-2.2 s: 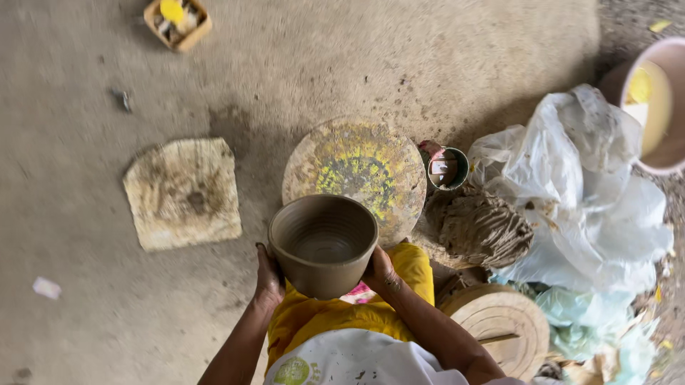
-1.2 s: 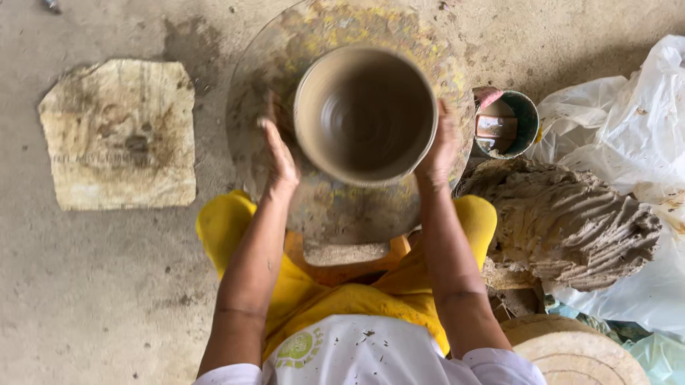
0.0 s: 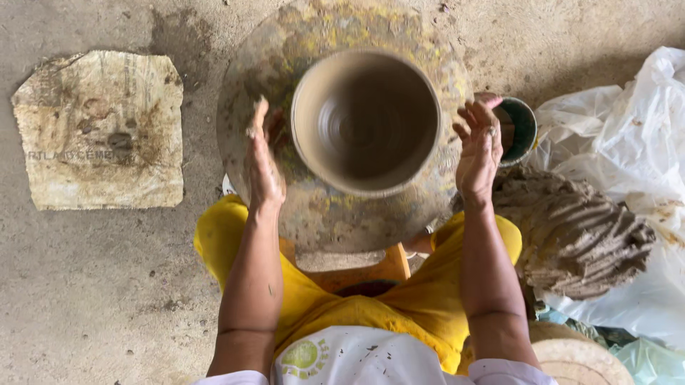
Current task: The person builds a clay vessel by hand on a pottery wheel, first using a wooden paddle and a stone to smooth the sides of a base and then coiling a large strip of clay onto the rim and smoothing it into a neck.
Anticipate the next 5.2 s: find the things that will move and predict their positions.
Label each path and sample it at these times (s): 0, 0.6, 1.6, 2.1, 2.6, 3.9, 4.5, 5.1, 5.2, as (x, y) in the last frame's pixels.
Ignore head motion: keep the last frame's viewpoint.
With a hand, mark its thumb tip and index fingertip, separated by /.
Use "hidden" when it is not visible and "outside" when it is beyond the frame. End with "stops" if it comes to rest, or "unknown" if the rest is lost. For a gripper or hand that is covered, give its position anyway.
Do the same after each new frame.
brown clay pot: (365, 122) (373, 95) (373, 90) (375, 79) (378, 81) (368, 88) (363, 90) (358, 104) (366, 104)
left hand: (253, 135)/(260, 104) (306, 108)/(289, 81) (325, 130)/(293, 100) (324, 100)/(280, 71) (233, 103)/(229, 70) (317, 103)/(280, 58) (263, 86)/(252, 55) (292, 147)/(269, 111) (276, 149)/(244, 119)
right hand: (485, 134)/(475, 108) (426, 111)/(433, 89) (415, 115)/(437, 81) (418, 116)/(458, 63) (469, 90)/(482, 67) (427, 109)/(445, 67) (408, 66)/(420, 23) (408, 78)/(413, 37) (431, 71)/(444, 38)

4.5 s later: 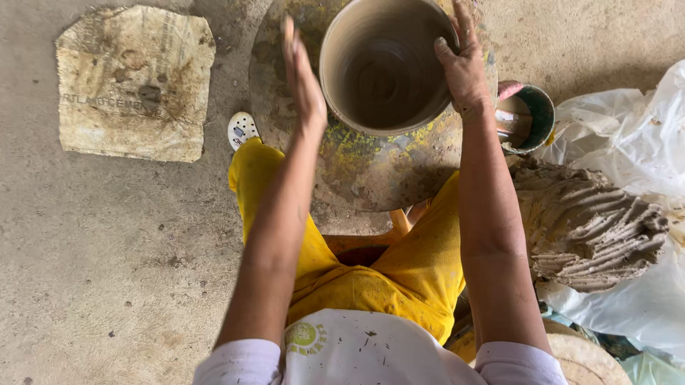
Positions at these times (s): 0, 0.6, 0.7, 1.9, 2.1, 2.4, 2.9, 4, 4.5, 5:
brown clay pot: (390, 65) (386, 73) (392, 76) (373, 50) (373, 50) (373, 50) (373, 50) (373, 50) (373, 50) (358, 42)
round stone: hidden hidden hidden hidden hidden (169, 191) (260, 182) (366, 139) (394, 39) (405, 53)
wooden paddle: hidden hidden hidden outside outside outside (527, 380) (527, 132) (489, 109) (450, 114)
paint-stained pottery wheel: (374, 88) (373, 96) (373, 103) (369, 81) stops
left hand: (303, 43)/(294, 19) (327, 94)/(306, 65) (311, 95)/(282, 71) (266, 229)/(236, 234) (268, 214)/(241, 214) (285, 184)/(269, 175) (294, 208)/(320, 193) (303, 114)/(373, 96) (388, 16)/(389, 4) (422, 37)/(408, 25)
right hand: (435, 41)/(450, 1) (433, 55)/(442, 17) (454, 54)/(467, 26) (609, 344)/(626, 346) (554, 352)/(566, 354) (550, 375)/(566, 384) (493, 358)/outside (450, 169)/(511, 157) (436, 148)/(489, 128) (395, 161)/(434, 136)

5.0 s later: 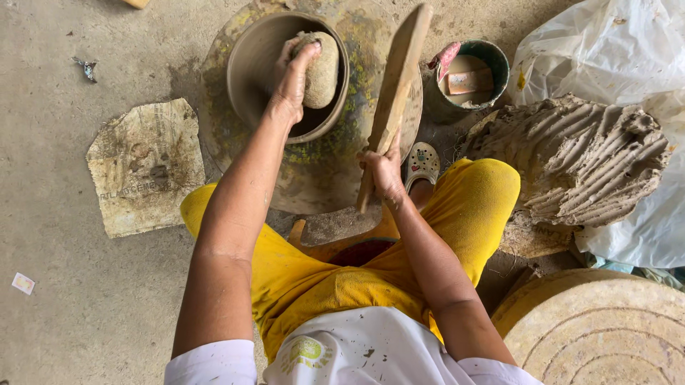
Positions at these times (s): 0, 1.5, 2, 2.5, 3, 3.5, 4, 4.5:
wooden paddle: (394, 98) (357, 101) (386, 103) (371, 104) (364, 102) (389, 103) (356, 109) (358, 109)
right hand: (363, 161)/(395, 123) (354, 166)/(375, 114) (353, 166)/(388, 122) (359, 165)/(385, 122) (359, 163)/(381, 110) (362, 159)/(387, 119) (346, 174)/(369, 123) (351, 172)/(371, 121)

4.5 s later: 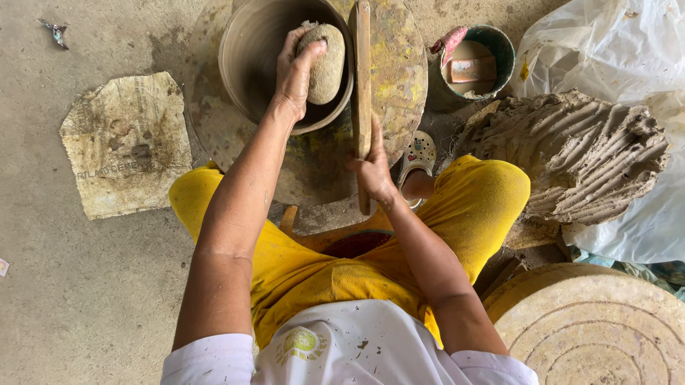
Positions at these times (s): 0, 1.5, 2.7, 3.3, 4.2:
wooden paddle: (362, 98) (355, 98) (361, 101) (369, 99) (381, 98)
right hand: (351, 165)/(375, 113) (349, 164)/(376, 114) (358, 162)/(380, 111) (364, 158)/(378, 108) (375, 159)/(398, 110)

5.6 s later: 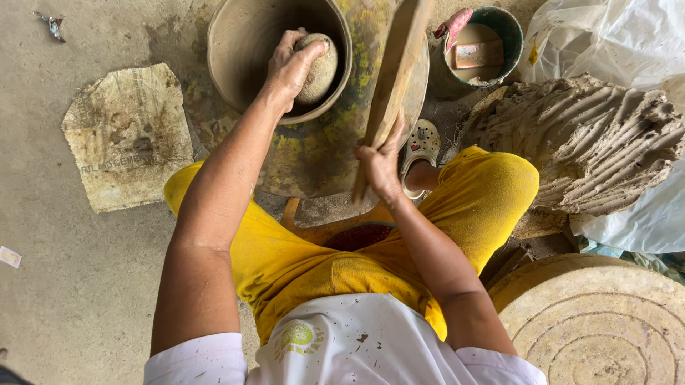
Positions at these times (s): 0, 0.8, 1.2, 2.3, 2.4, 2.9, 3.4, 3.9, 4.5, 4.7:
round stone: (317, 67) (315, 62) (307, 71) (316, 70) (316, 68) (316, 69) (319, 66) (313, 67) (303, 59) (302, 57)
wooden paddle: (392, 88) (374, 94) (377, 95) (354, 99) (359, 98) (367, 100) (363, 98) (381, 92) (344, 92) (361, 92)
left hand: (323, 50)/(306, 35) (325, 47)/(306, 31) (320, 59)/(303, 39) (327, 52)/(307, 37) (326, 51)/(308, 38) (322, 47)/(304, 31) (328, 50)/(305, 35) (321, 48)/(305, 33) (303, 43)/(294, 19) (299, 42)/(291, 16)
right hand: (360, 153)/(400, 107) (366, 153)/(389, 101) (358, 156)/(389, 104) (344, 164)/(367, 108) (353, 158)/(377, 105) (356, 163)/(383, 114) (358, 156)/(375, 99) (356, 152)/(391, 107) (337, 157)/(356, 102) (338, 160)/(365, 109)

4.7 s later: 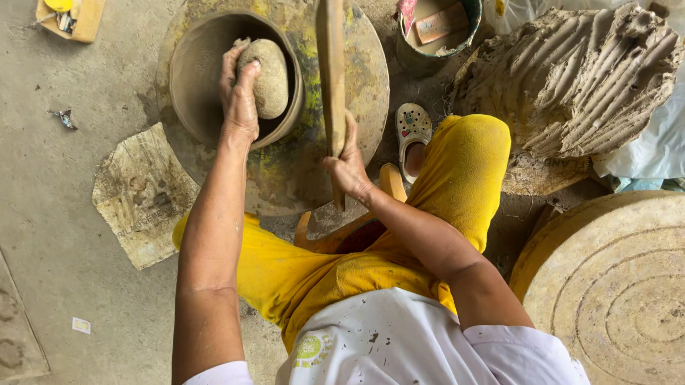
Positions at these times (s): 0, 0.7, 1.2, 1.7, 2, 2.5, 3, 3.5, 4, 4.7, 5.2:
brown clay pot: (237, 80) (232, 84) (235, 81) (233, 85) (238, 81) (241, 81) (239, 81) (241, 86) (243, 87) (250, 92) (253, 86)
round stone: (265, 78) (264, 76) (263, 75) (267, 77) (279, 74) (281, 68) (278, 72) (283, 65) (279, 78) (287, 68) (290, 74)
wooden paddle: (333, 94) (313, 95) (338, 93) (318, 101) (322, 98) (324, 94) (328, 96) (331, 91) (351, 94) (347, 90) (357, 87)
left hand: (257, 65)/(246, 43) (252, 63)/(245, 45) (254, 63)/(245, 42) (259, 65)/(249, 44) (270, 63)/(260, 42) (270, 57)/(259, 36) (272, 59)/(260, 42) (276, 54)/(262, 36) (274, 63)/(262, 41) (293, 63)/(270, 40) (293, 69)/(273, 46)
right hand: (328, 164)/(341, 109) (327, 162)/(326, 105) (331, 161)/(348, 105) (329, 169)/(331, 113) (333, 165)/(343, 108) (336, 158)/(340, 104) (338, 163)/(345, 109) (342, 156)/(344, 101) (342, 162)/(362, 108) (349, 155)/(365, 104) (347, 165)/(366, 114)

